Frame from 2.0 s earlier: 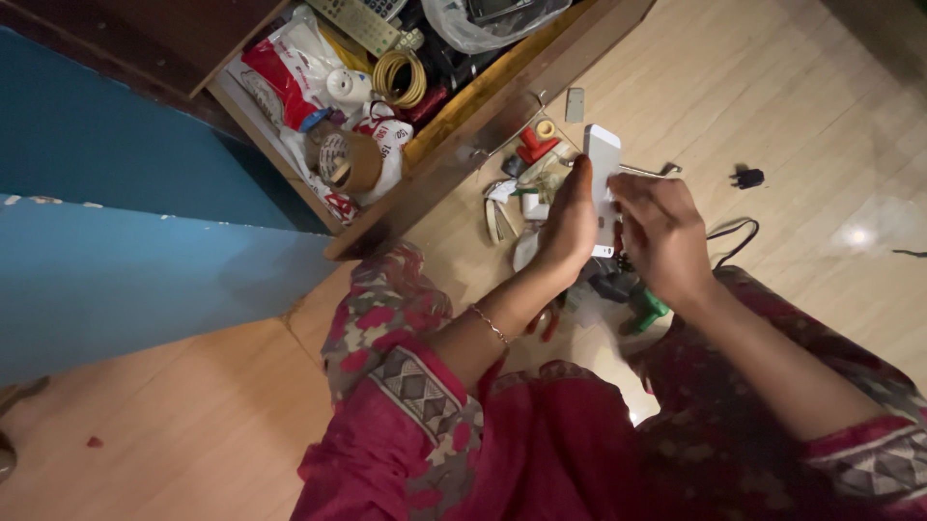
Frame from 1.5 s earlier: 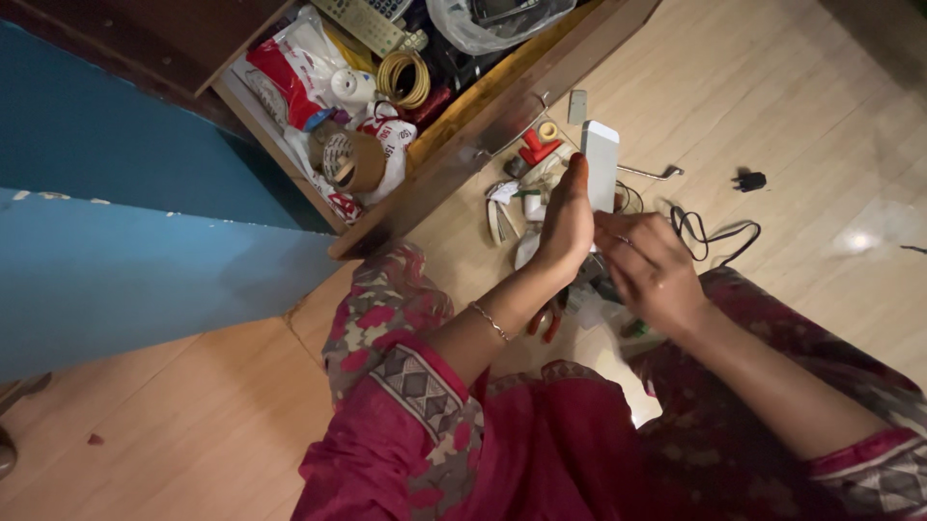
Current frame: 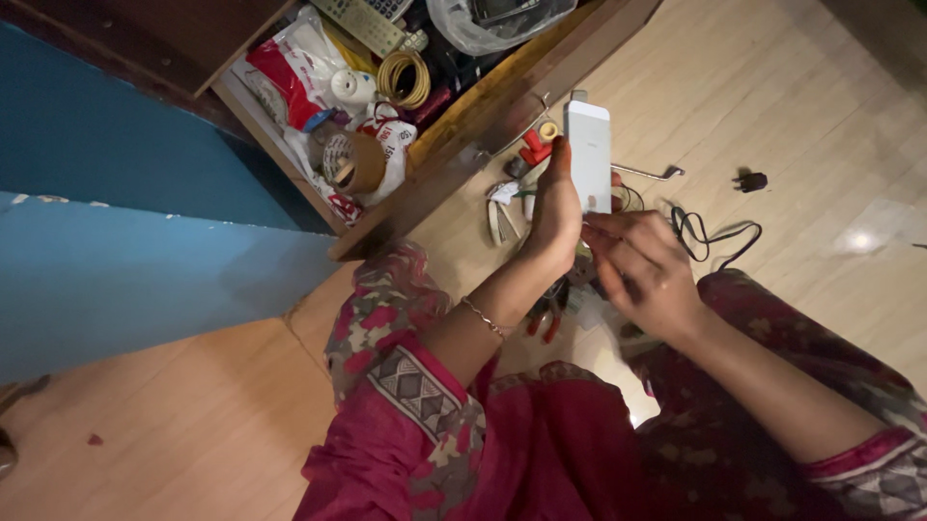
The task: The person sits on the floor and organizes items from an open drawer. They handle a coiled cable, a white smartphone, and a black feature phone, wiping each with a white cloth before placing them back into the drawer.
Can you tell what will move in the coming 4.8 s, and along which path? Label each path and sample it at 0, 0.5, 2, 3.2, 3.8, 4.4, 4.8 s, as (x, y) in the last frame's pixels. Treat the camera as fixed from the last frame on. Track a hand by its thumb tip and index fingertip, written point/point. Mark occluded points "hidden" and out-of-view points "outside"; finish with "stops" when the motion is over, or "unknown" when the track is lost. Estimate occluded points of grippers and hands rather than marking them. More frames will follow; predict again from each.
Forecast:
white smartphone body: (588, 166) (587, 163) (624, 201) (612, 180) (592, 165) (614, 170) (613, 169)
small white cloth wad: (585, 226) (588, 236) (643, 155) (637, 199) (644, 184) hidden hidden
left hand: (559, 139)/(604, 149) (554, 138)/(601, 148) (600, 172)/(637, 188) (619, 163)/(618, 174) (577, 160)/(570, 149) (599, 167)/(602, 156) (590, 159)/(604, 151)
right hand: (602, 253)/(593, 235) (605, 251)/(600, 235) (660, 174)/(651, 152) (639, 208)/(635, 192) (654, 207)/(645, 194) (633, 210)/(612, 197) (631, 219)/(610, 209)

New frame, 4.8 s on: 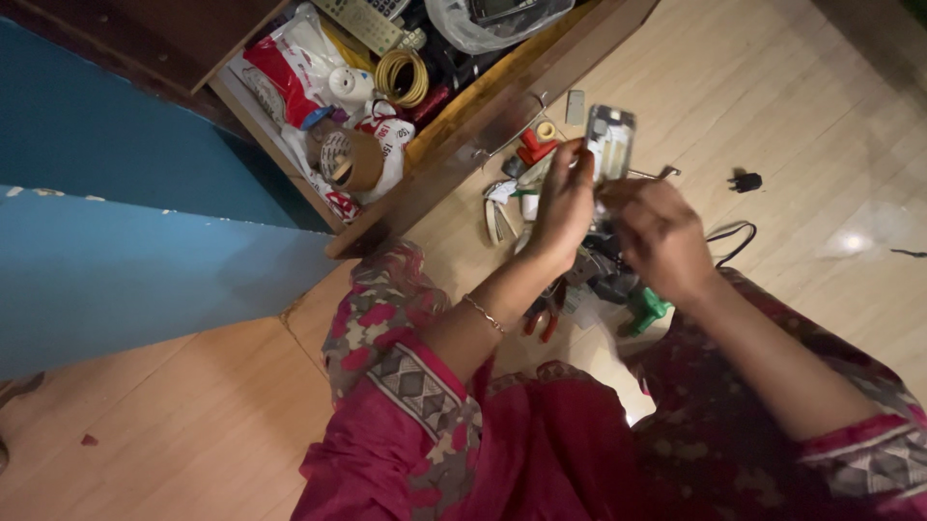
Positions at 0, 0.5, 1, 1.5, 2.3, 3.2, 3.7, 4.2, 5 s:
white smartphone body: (608, 165) (615, 168) (629, 186) (645, 196) (632, 194) (622, 179) (593, 168) (540, 119) outside
small white cloth wad: hidden hidden (619, 189) (667, 150) (641, 170) (637, 172) (579, 237) (653, 193) (651, 185)
left hand: (586, 156)/(599, 148) (585, 150)/(602, 136) (606, 172)/(622, 161) (636, 181)/(648, 164) (622, 179)/(638, 165) (608, 164)/(622, 149) (569, 149)/(597, 152) (540, 120)/(530, 106) (491, 30)/outside
right hand: (626, 215)/(605, 205) (609, 227)/(605, 213) (635, 196)/(627, 177) (684, 159)/(685, 156) (648, 182)/(648, 170) (650, 184)/(640, 168) (596, 250)/(585, 238) (668, 208)/(657, 189) (665, 199)/(654, 177)

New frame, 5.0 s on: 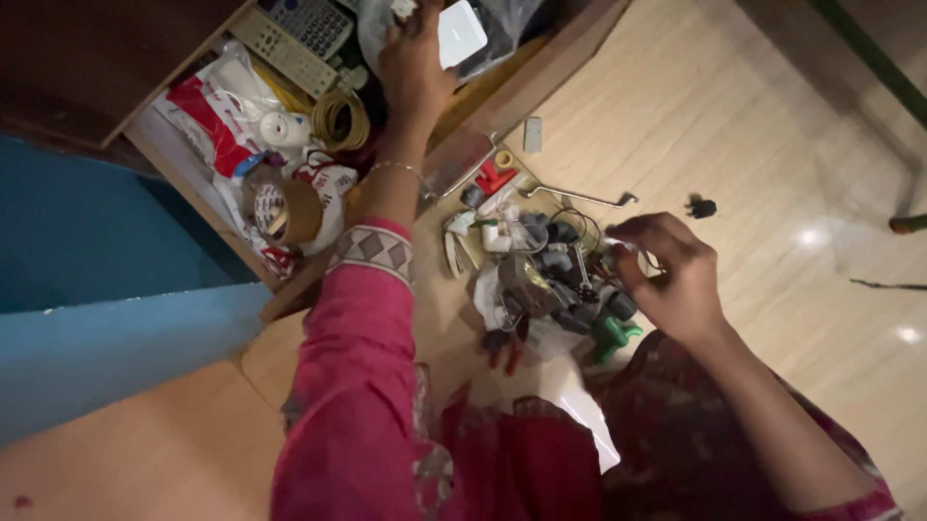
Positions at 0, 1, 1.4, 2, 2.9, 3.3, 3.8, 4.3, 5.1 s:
white smartphone body: (452, 35) (458, 15) (453, 17) (426, 43) stops
gold smartphone with cracked dark screen: (529, 287) (529, 287) (529, 287) (529, 287) (529, 287) (525, 265) (526, 266) (582, 269) (543, 289)
small white cloth wad: (611, 239) (589, 232) (588, 235) (630, 223) (680, 220) (686, 220) (672, 219) (663, 207) (576, 235)
left hand: (445, 66)/outside (464, 43)/(470, 24) (462, 72)/(469, 4) (506, 81)/(539, 30) (495, 295)/(500, 291) (545, 293)/(551, 276) (545, 287)/(552, 273) (591, 256)/(564, 228) (519, 212)/(529, 221)
right hand: (626, 252)/(614, 232) (605, 251)/(591, 225) (603, 251)/(591, 230) (642, 237)/(634, 226) (694, 233)/(687, 229) (697, 231)/(699, 223) (687, 230)/(683, 219) (681, 222)/(673, 214) (592, 239)/(581, 226)

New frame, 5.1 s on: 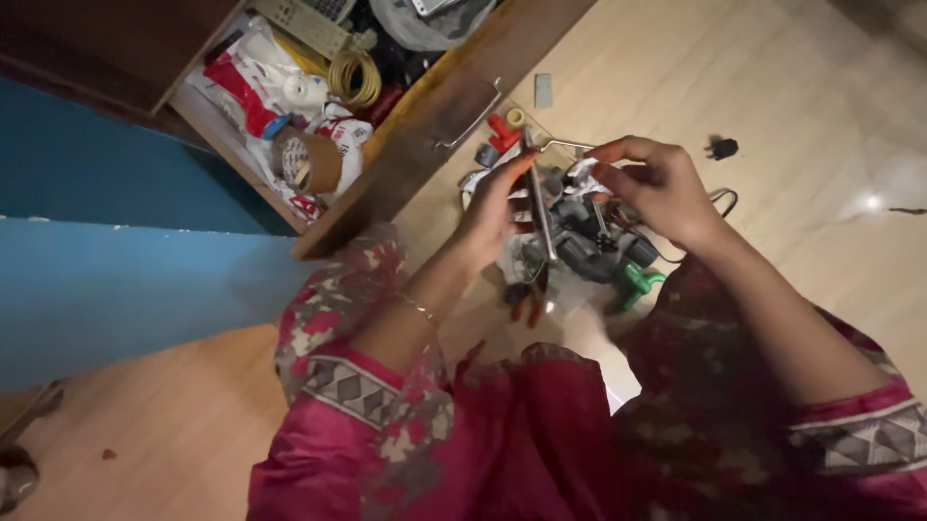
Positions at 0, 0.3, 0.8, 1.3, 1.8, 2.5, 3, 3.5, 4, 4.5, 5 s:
gold smartphone with cracked dark screen: (539, 198) (520, 184) (525, 176) (531, 181) (524, 170) (543, 175) (545, 189) (541, 179) (542, 177) (532, 164) (524, 161)
small white cloth wad: (584, 171) (571, 169) (552, 179) (556, 168) (566, 155) (561, 154) (570, 136) (550, 166) (554, 173) (540, 215) (535, 225)
left hand: (528, 156)/(541, 167) (536, 141)/(563, 164) (552, 140)/(575, 154) (548, 143)/(572, 149) (524, 129)/(569, 145) (543, 139)/(581, 157) (566, 147)/(596, 160) (546, 140)/(589, 158) (543, 138)/(584, 157) (521, 123)/(578, 139) (509, 120)/(571, 132)
right hand: (599, 173)/(588, 162) (580, 176)/(577, 160) (565, 189)/(552, 172) (580, 176)/(554, 163) (583, 168)/(568, 149) (572, 166)/(562, 141) (578, 148)/(576, 132) (568, 183)/(551, 156) (571, 189)/(554, 162) (556, 232)/(548, 206) (557, 240)/(555, 227)

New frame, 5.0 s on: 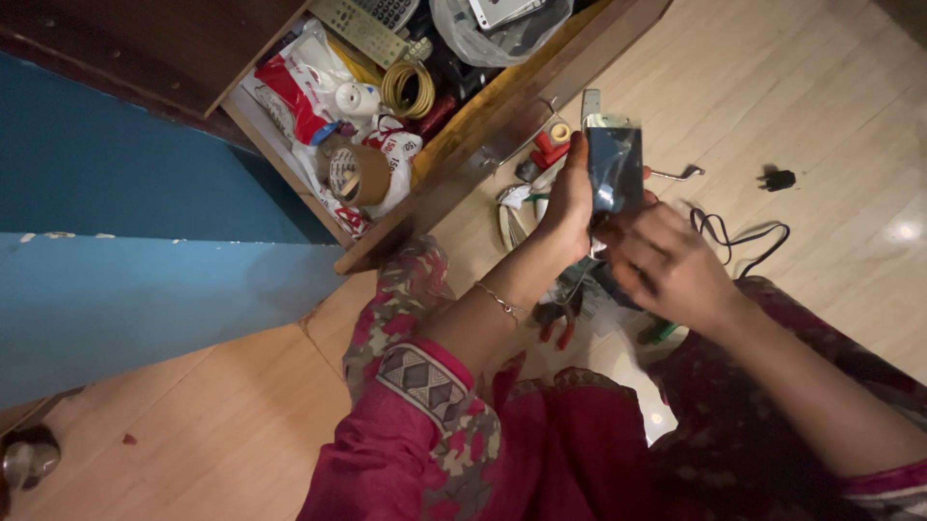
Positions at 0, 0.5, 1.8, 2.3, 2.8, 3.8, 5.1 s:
gold smartphone with cracked dark screen: (614, 185) (606, 183) (597, 177) (598, 173) (608, 177) (618, 195) (621, 195)
small white cloth wad: (597, 245) (592, 248) (614, 235) (626, 222) (636, 202) stops
left hand: (572, 134)/(635, 151) (566, 134)/(620, 154) (597, 146)/(601, 144) (611, 162)/(595, 139) (622, 165)/(608, 139) (633, 169)/(608, 158) (634, 175)/(627, 168)
right hand: (619, 262)/(620, 249) (614, 263)/(618, 252) (635, 247)/(618, 227) (642, 235)/(630, 214) (649, 215)/(645, 199) (646, 214)/(640, 194) (650, 214)/(640, 189)

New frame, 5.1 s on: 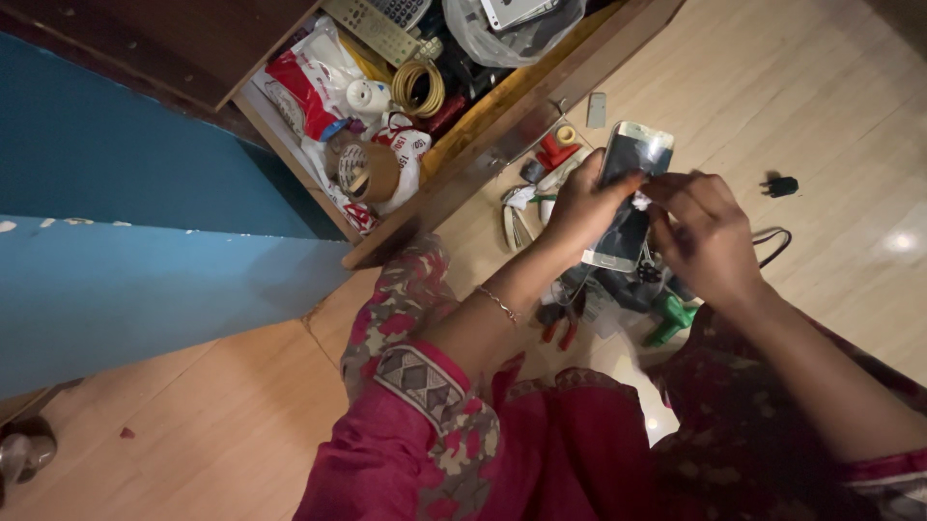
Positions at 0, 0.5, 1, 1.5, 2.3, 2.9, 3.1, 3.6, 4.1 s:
gold smartphone with cracked dark screen: (627, 197) (631, 204) (635, 203) (635, 203) (639, 210) (630, 198) (628, 198) (624, 195) (611, 181)
small white cloth wad: (640, 200) (652, 191) (656, 191) (652, 191) (679, 169) (652, 191) (646, 193) (642, 198) (625, 218)
left hand: (641, 177)/(633, 170) (622, 154)/(635, 162) (612, 157)/(637, 160) (619, 158)/(643, 165) (626, 165)/(648, 169) (609, 155)/(623, 158) (608, 154)/(629, 159) (600, 149)/(621, 155) (581, 137)/(594, 137)
right hand: (657, 216)/(648, 191) (668, 201)/(660, 182) (667, 198)/(663, 179) (669, 202)/(663, 179) (689, 177)/(690, 159) (665, 204)/(658, 183) (665, 201)/(651, 182) (657, 217)/(644, 191) (646, 232)/(635, 218)

